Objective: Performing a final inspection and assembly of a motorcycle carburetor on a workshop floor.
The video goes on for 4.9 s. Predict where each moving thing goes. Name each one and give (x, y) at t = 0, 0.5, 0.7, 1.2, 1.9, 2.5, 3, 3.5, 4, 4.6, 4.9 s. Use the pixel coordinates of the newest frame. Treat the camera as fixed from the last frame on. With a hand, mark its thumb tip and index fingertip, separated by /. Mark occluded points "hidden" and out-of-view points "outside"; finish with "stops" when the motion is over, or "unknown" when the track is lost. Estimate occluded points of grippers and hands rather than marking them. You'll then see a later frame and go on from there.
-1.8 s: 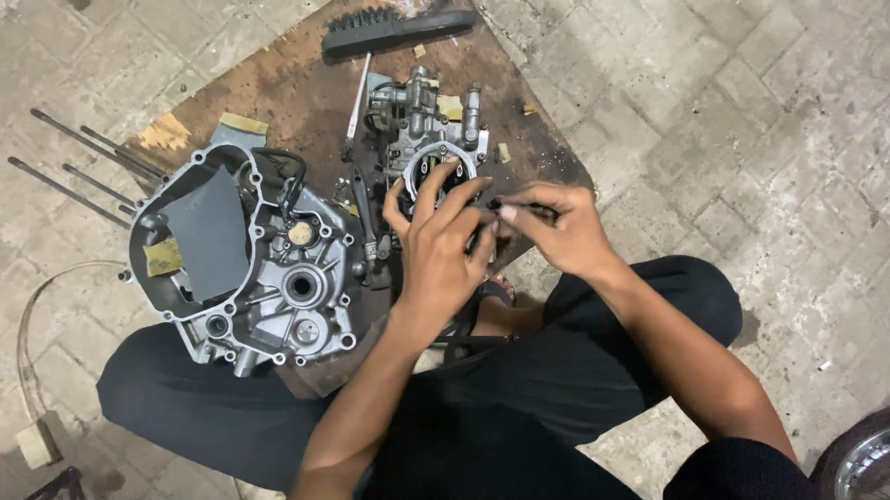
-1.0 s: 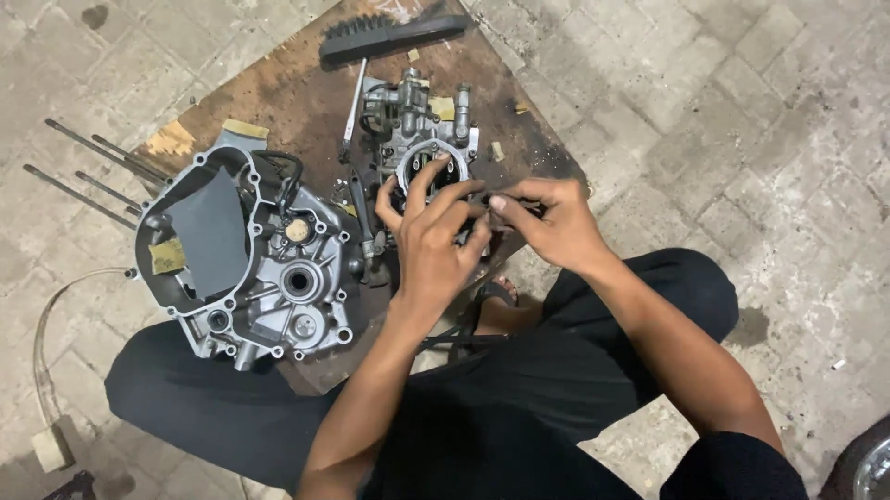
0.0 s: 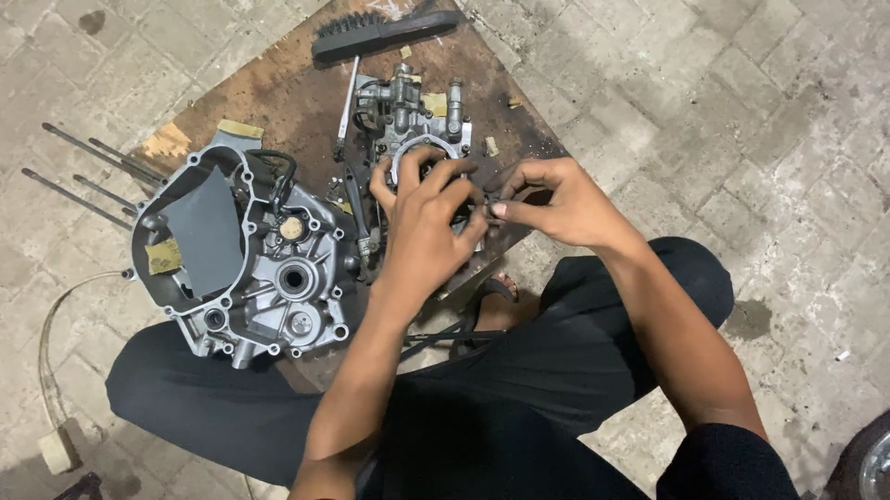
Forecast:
small folded brown sandpaper strip: (503, 203) (499, 205) (502, 217) (503, 212) (508, 213) (512, 218) (547, 183) (515, 197) (521, 198) (532, 221) (531, 226)
left hand: (478, 212)/(479, 207) (475, 193)/(473, 195) (479, 202)/(476, 197) (477, 197)/(475, 196) (481, 199)/(479, 198) (485, 209)/(481, 208) (486, 197)/(481, 198) (475, 189)/(488, 180) (475, 195)/(491, 181) (480, 191)/(490, 190) (479, 191)/(490, 191)
right hand: (502, 211)/(504, 202) (489, 190)/(487, 191) (491, 206)/(490, 193) (491, 196)/(488, 198) (497, 196)/(492, 198) (498, 205)/(492, 206) (523, 185)/(532, 196) (534, 202)/(520, 190) (527, 200)/(519, 195) (523, 220)/(526, 218) (531, 222)/(532, 224)

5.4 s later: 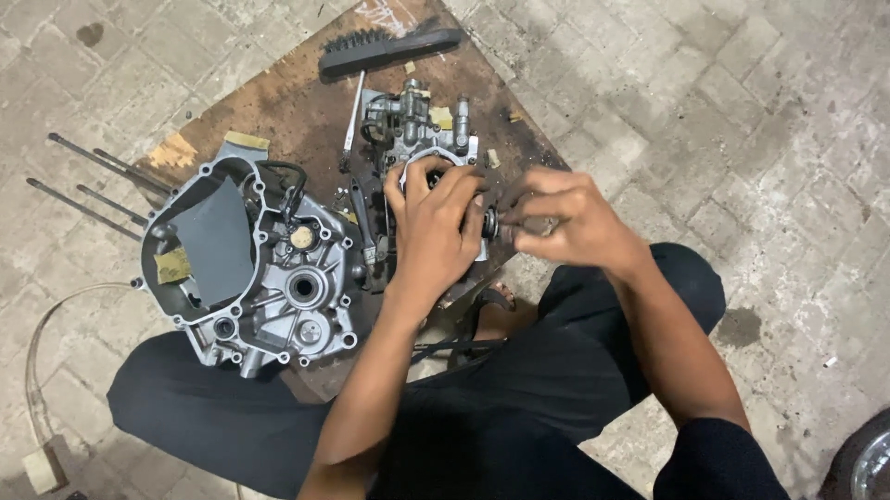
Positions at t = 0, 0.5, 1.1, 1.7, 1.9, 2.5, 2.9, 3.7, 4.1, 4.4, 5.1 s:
small folded brown sandpaper strip: (510, 231) (515, 203) (536, 206) (501, 228) (499, 224) (495, 211) (491, 200) (499, 207) (497, 205) stops
silver metal carburetor: (430, 164) (431, 163) (430, 171) (430, 165) (430, 164) (426, 166) (418, 173) (413, 171) (420, 171) stops
left hand: (475, 192)/(484, 193) (473, 197)/(487, 193) (477, 249)/(470, 196) (490, 255)/(465, 189) (498, 261)/(462, 192) (501, 250)/(463, 203) (489, 236)/(467, 215) (469, 227)/(470, 225) (479, 225)/(476, 228) (482, 229)/(485, 227) (482, 234)/(482, 227)
right hand: (509, 230)/(509, 228) (511, 204)/(515, 202) (537, 191)/(535, 185) (498, 210)/(511, 213) (493, 227)/(501, 219) (484, 231)/(491, 217) (500, 202)/(491, 193) (497, 217)/(496, 209) (484, 212)/(495, 207) (490, 212)/(486, 204) (496, 215)/(486, 198)

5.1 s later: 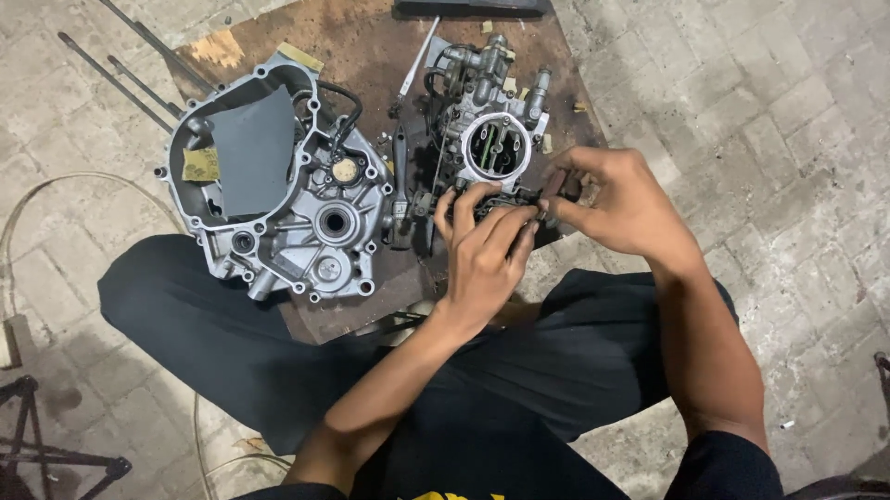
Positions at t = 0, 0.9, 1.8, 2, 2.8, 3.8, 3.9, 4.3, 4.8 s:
small folded brown sandpaper strip: (552, 187) (553, 179) (551, 172) (550, 170) (554, 190) (581, 181) (583, 181) (586, 162) (525, 174)
left hand: (536, 218)/(538, 211) (569, 276)/(549, 214) (559, 288)/(554, 228) (556, 287)/(552, 228) (574, 297)/(545, 233) (573, 302)/(564, 240) (578, 299)/(566, 237) (495, 265)/(494, 212) (436, 225)/(441, 159)
right hand: (551, 203)/(546, 183) (540, 203)/(554, 194) (556, 186)/(556, 189) (559, 185)/(558, 185) (557, 207)/(558, 195) (578, 193)/(575, 190) (577, 196)/(577, 189) (594, 170)/(604, 154) (532, 181)/(534, 171)

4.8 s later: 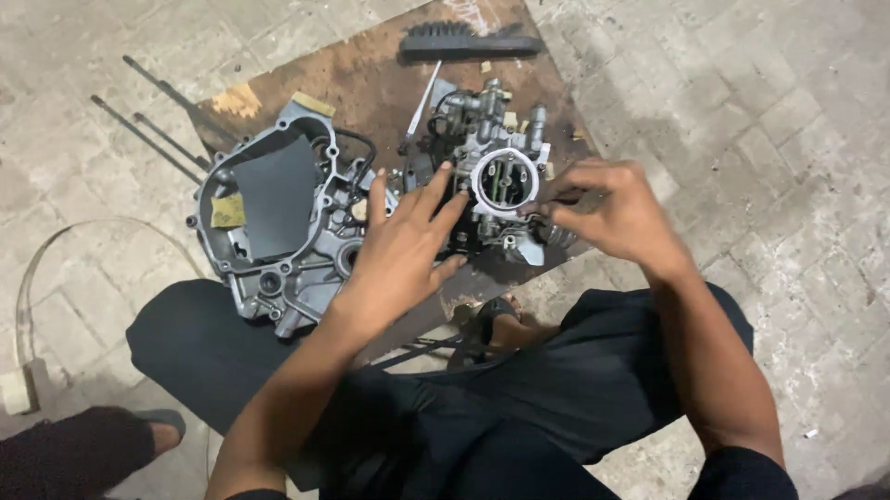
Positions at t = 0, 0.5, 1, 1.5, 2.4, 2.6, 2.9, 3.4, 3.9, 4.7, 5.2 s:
small folded brown sandpaper strip: (540, 206) (573, 159) (532, 226) (459, 253) (452, 257) (461, 239) (477, 210) (499, 167) (522, 122) (516, 114) (499, 112)
silver metal carburetor: (501, 172) (502, 175) (508, 175) (499, 176) (491, 177) (490, 177) (490, 175) (488, 177) stops
left hand: (456, 256)/(460, 195) (450, 250)/(455, 192) (445, 256)/(452, 210) (444, 271)/(454, 225) (441, 271)/(450, 219) (440, 274)/(451, 219) (446, 273)/(455, 226) (455, 273)/(457, 239) (449, 264)/(457, 242) (450, 258)/(461, 223) (451, 261)/(462, 224)
right hand: (546, 212)/(547, 203) (592, 181)/(567, 159) (535, 232)/(540, 222) (466, 259)/(458, 249) (457, 276)/(456, 256) (449, 271)/(448, 252) (479, 278)/(475, 263) (522, 237)/(520, 228) (527, 128)/(526, 118) (518, 111)/(512, 105) (502, 116)/(503, 110)

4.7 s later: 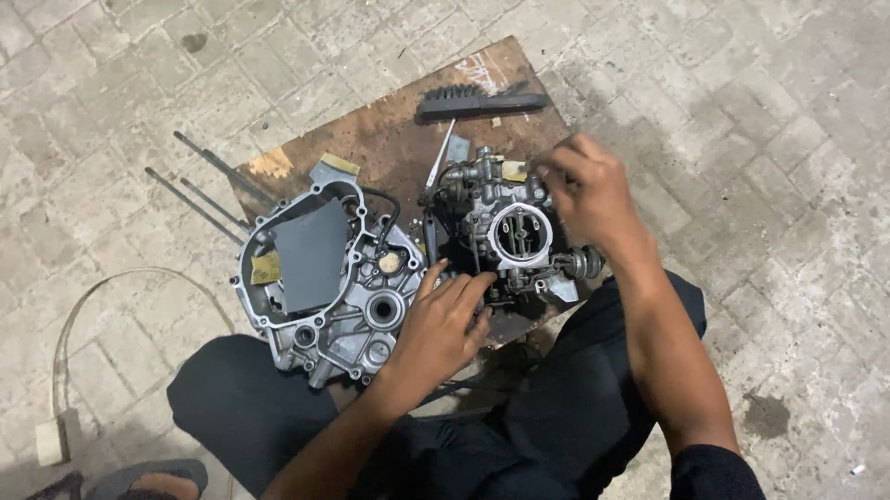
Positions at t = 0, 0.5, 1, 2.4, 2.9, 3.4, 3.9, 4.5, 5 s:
small folded brown sandpaper strip: (540, 172) (523, 170) (586, 163) (556, 194) (544, 202) (544, 200) (544, 200) (563, 188) (573, 186)
right hand: (542, 169)/(536, 164) (526, 174)/(527, 168) (585, 168)/(582, 155) (556, 204)/(553, 193) (552, 206)/(549, 201) (550, 200)/(550, 193) (559, 204)/(559, 196) (559, 195)/(557, 189) (573, 195)/(568, 185)

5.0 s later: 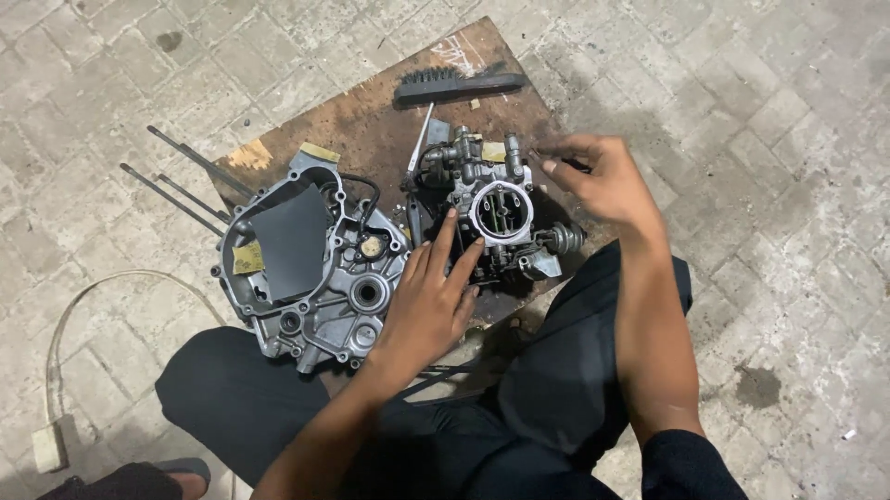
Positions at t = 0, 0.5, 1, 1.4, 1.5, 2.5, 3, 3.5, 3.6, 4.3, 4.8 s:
small folded brown sandpaper strip: (548, 157) (525, 236) (507, 242) (495, 247) (505, 242) (561, 244) (590, 250) (565, 225) (564, 238) (561, 216) (567, 240)
right hand: (548, 166)/(543, 156) (538, 236)/(531, 233) (520, 250)/(521, 241) (512, 248)/(503, 246) (511, 246)/(507, 243) (573, 242)/(576, 228) (593, 244)/(588, 234) (575, 229)/(574, 209) (572, 237)/(570, 217) (573, 226)/(567, 214) (582, 229)/(569, 219)

